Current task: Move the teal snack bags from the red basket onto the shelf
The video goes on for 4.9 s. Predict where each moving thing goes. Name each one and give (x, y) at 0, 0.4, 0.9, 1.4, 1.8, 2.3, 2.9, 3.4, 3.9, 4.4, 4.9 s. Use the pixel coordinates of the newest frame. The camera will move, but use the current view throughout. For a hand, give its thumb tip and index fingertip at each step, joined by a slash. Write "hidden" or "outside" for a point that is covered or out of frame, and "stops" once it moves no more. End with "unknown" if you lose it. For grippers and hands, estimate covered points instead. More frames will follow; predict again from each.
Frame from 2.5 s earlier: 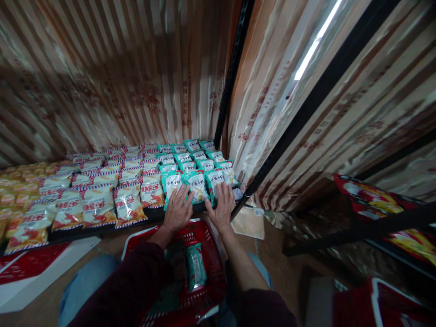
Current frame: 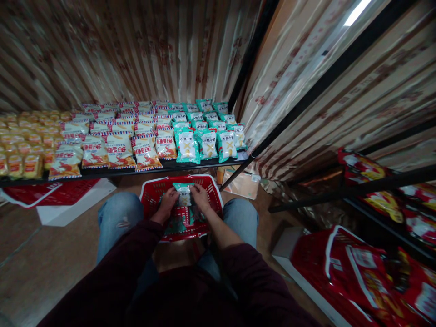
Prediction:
teal snack bag: (183, 195) (190, 191) (188, 184) (190, 179) (192, 179) (194, 179) (192, 181) (188, 183) stops
left hand: (181, 192)/(180, 189) (188, 187)/(183, 180) (186, 177)/(184, 175) (187, 173)/(184, 172) (187, 173)/(184, 171) (188, 185)/(187, 178) (194, 184)/(189, 178) (194, 186)/(190, 181) (194, 189)/(193, 186) (192, 190)/(193, 187) (190, 186)/(189, 183)
right hand: (191, 186)/(189, 186) (199, 179)/(196, 182) (195, 184)/(191, 176) (197, 185)/(196, 176) (199, 184)/(198, 175) (200, 183)/(201, 174) (203, 184)/(198, 176) (201, 185)/(195, 180) (202, 182)/(200, 174) (204, 183)/(198, 178) (201, 186)/(199, 182)

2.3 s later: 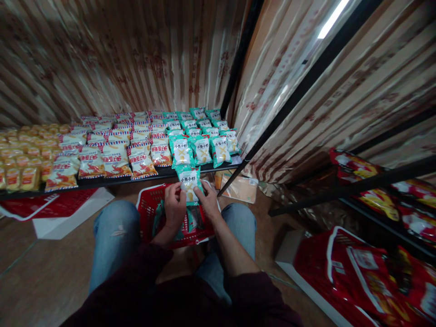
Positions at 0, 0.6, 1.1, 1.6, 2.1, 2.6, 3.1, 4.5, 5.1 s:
teal snack bag: (189, 184) (187, 187) (183, 189) (186, 189) (186, 190) (183, 190) (182, 192) (188, 189) (191, 187)
left hand: (183, 190)/(182, 184) (188, 190)/(184, 184) (189, 192)/(185, 187) (188, 195)/(188, 192) (186, 196)/(188, 192) (185, 192)/(185, 189) stops
right hand: (195, 188)/(196, 180) (197, 189)/(193, 181) (195, 190)/(190, 186) (197, 187)/(195, 180) (199, 188)/(194, 184) (196, 191)/(194, 187) (192, 193)/(190, 189) (194, 191)/(193, 185) (199, 187)/(196, 186)

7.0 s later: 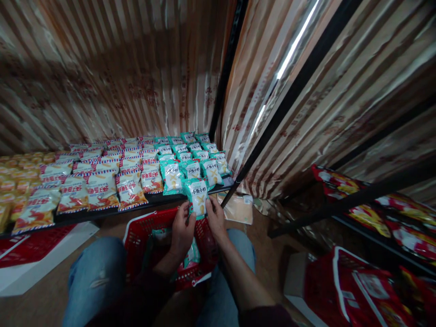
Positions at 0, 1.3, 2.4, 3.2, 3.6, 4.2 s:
teal snack bag: (198, 198) (229, 180) (228, 174) (227, 166) (228, 166) (231, 167)
left hand: (193, 212)/(189, 203) (225, 198)/(223, 185) (223, 193)/(223, 181) (224, 187)/(224, 175) (227, 183)/(223, 174) (226, 184)/(226, 176)
right hand: (207, 201)/(204, 198) (239, 186)/(237, 185) (233, 183)/(233, 180) (228, 181)/(231, 174) (228, 185)/(233, 174) (228, 186)/(232, 174)

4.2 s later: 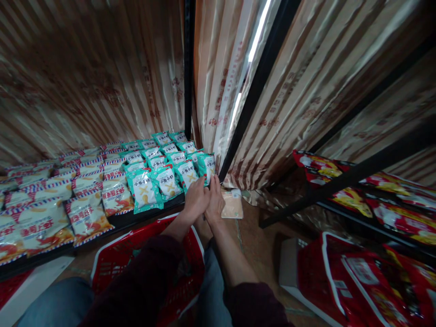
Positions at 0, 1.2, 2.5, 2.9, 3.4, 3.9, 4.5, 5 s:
left hand: (205, 188)/(205, 177) (190, 191)/(190, 179) (182, 194)/(183, 183) (184, 195)/(185, 184) (184, 198)/(187, 185) (185, 202)/(189, 191) (184, 204)/(188, 191) (185, 207)/(188, 195)
right hand: (208, 188)/(212, 174) (201, 184)/(209, 173) (201, 185)/(204, 173) (203, 185)/(204, 173) (204, 187)/(206, 175) (196, 194)/(192, 183) (197, 194)/(191, 183) (199, 195)/(196, 184)

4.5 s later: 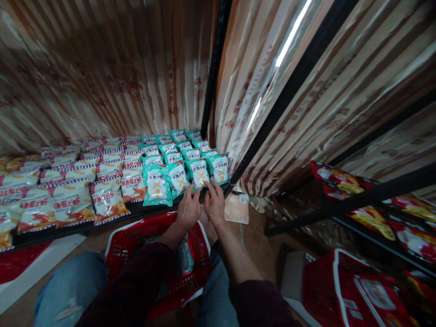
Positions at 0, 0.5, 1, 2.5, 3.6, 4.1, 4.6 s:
left hand: (196, 200)/(201, 189) (196, 203)/(201, 192) (162, 208)/(166, 196) (156, 197)/(149, 191) (152, 193)/(146, 185) (153, 192)/(148, 185) (156, 198)/(152, 189)
right hand: (209, 193)/(205, 182) (211, 194)/(209, 182) (187, 203)/(178, 192) (176, 192)/(173, 178) (176, 190)/(172, 176) (176, 193)/(170, 181) (173, 201)/(166, 191)

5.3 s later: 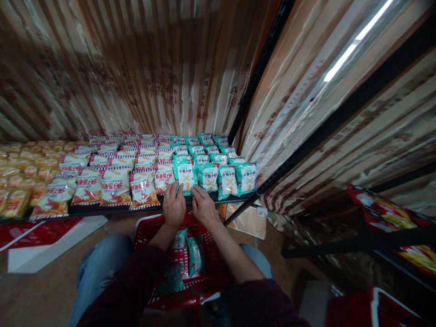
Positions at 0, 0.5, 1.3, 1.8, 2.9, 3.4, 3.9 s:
left hand: (182, 194)/(184, 183) (183, 199)/(185, 186) (181, 218)/(182, 201) (171, 243)/(174, 235) unknown
right hand: (195, 199)/(189, 188) (194, 200)/(189, 188) (190, 223)/(183, 212) (182, 254)/(184, 250) unknown

